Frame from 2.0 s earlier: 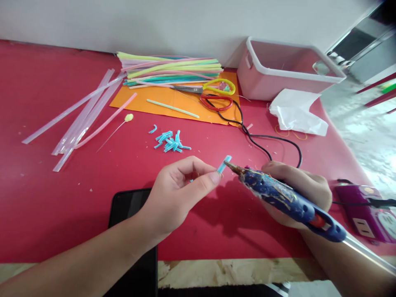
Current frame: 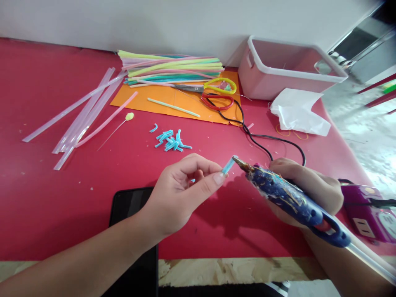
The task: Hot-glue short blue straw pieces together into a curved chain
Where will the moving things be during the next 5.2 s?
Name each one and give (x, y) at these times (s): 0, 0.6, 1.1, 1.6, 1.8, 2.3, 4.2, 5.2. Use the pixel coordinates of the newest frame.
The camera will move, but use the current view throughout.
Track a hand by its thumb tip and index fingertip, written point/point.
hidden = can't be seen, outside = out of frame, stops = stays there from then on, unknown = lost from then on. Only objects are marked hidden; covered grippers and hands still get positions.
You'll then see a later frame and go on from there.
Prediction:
blue hot glue gun: (294, 201) (289, 210) (288, 209) (289, 210) (289, 210) (289, 210) (290, 190) (242, 164)
short blue straw piece: (228, 166) (231, 163) (232, 163) (232, 164) (231, 164) (230, 165) (227, 167) (241, 192)
left hand: (224, 176)/(219, 185) (225, 174)/(221, 181) (227, 174)/(221, 183) (227, 174)/(221, 183) (225, 173)/(219, 182) (224, 176)/(218, 182) (221, 174)/(216, 180) (226, 194)/(232, 196)
right hand: (268, 185)/(265, 181) (263, 188)/(257, 189) (261, 189)/(257, 190) (261, 189)/(257, 188) (262, 190)/(259, 187) (263, 189)/(260, 189) (265, 177)/(264, 171) (248, 192)/(246, 192)

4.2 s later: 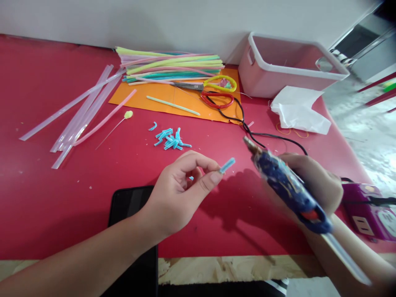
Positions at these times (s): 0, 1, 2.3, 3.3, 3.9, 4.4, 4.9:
blue hot glue gun: (291, 188) (242, 163) stops
short blue straw piece: (227, 165) (241, 190) (241, 200) (240, 197) (238, 196) (235, 189) (236, 197)
left hand: (221, 173)/(216, 178) (226, 193)/(232, 194) (229, 199)/(231, 203) (227, 204)/(228, 211) (227, 204)/(225, 212) (225, 199)/(223, 206) (226, 202)/(227, 210)
right hand: (265, 176)/(264, 170) (248, 191)/(246, 190) (243, 200)/(244, 200) (241, 195)/(245, 195) (244, 194)/(244, 196) (257, 181)/(255, 185) (239, 194)/(242, 199)

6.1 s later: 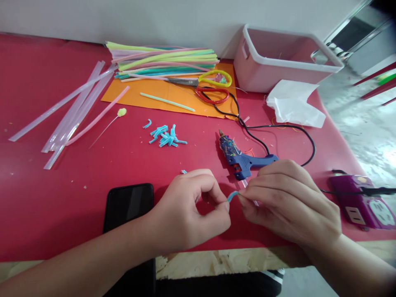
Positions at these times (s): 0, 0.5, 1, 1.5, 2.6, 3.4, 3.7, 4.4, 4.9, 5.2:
blue hot glue gun: (236, 158) (236, 158) (236, 158) (236, 158) (277, 193) (274, 193) (277, 192) (283, 194) stops
short blue straw piece: (232, 195) (232, 196) (237, 203) (228, 172) (214, 160) (219, 163) (220, 164) (222, 167) stops
left hand: (221, 208)/(218, 215) (222, 207)/(219, 214) (224, 214)/(221, 223) (225, 183)/(219, 191) (214, 168)/(209, 170) (216, 171)/(212, 178) (213, 173)/(211, 179) (215, 174)/(214, 179) stops
right hand: (240, 191)/(243, 199) (234, 193)/(236, 196) (245, 180)/(249, 186) (261, 153)/(255, 135) (245, 190)/(247, 186) (245, 190)/(244, 185) (246, 189)/(246, 185) (247, 188)/(251, 189) (248, 188)/(253, 189) (249, 188)/(254, 190)

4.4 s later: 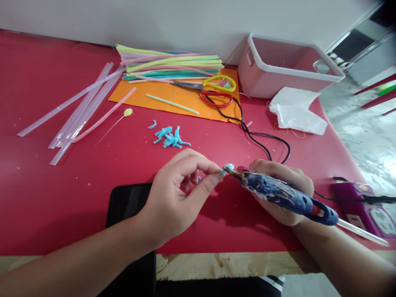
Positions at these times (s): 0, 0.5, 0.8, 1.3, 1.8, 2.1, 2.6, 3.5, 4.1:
blue hot glue gun: (286, 196) (289, 197) (289, 197) (292, 198) (293, 199) (294, 199) (285, 198) (284, 197) (286, 194)
left hand: (220, 175)/(219, 180) (218, 175)/(219, 178) (219, 175)/(219, 180) (219, 175)/(220, 180) (219, 175)/(221, 178) (218, 174)/(219, 179) (218, 176)/(216, 185) (217, 176)/(217, 182) (219, 178)/(215, 188)

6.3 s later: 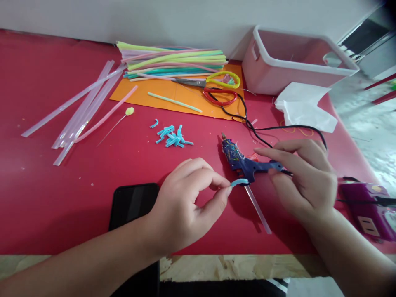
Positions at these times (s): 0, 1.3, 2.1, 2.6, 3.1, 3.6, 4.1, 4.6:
short blue straw piece: (239, 181) (247, 199) (254, 201) (251, 194) (249, 203) (248, 200) (247, 201) (251, 216)
left hand: (224, 186)/(227, 192) (245, 192)/(245, 210) (250, 195)/(238, 205) (242, 193)/(239, 203) (238, 201)/(242, 203) (235, 195)/(244, 202) (235, 194)/(239, 201) (237, 206)/(239, 216)
right hand: (269, 169)/(253, 155) (253, 189)/(256, 195) (261, 204)/(258, 202) (260, 192)/(253, 194) (261, 199)/(253, 199) (263, 202)/(258, 200) (257, 205)/(252, 203) (261, 210)/(256, 213)

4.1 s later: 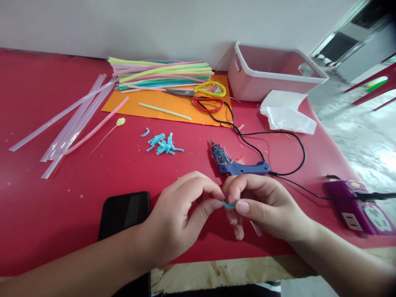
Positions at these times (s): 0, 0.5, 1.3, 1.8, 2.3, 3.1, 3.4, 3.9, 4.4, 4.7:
blue hot glue gun: (226, 164) (226, 164) (226, 164) (229, 164) (282, 195) (280, 201) (279, 201) (285, 202) (276, 204) (282, 202)
short blue straw piece: (229, 205) (233, 219) (227, 191) (211, 171) (208, 163) (213, 171) stops
left hand: (219, 198)/(222, 205) (220, 210)/(223, 219) (216, 197)/(214, 202) (207, 178)/(203, 183) (208, 175)/(203, 177) (214, 191)/(207, 185) stops
right hand: (236, 207)/(233, 206) (240, 213)/(237, 215) (259, 175)/(251, 178) (248, 173)/(236, 159) (250, 190)/(252, 183) (254, 198)/(250, 193) (251, 197)/(250, 194) (254, 197)/(253, 193) (249, 194)/(248, 193) (251, 193)/(249, 189)

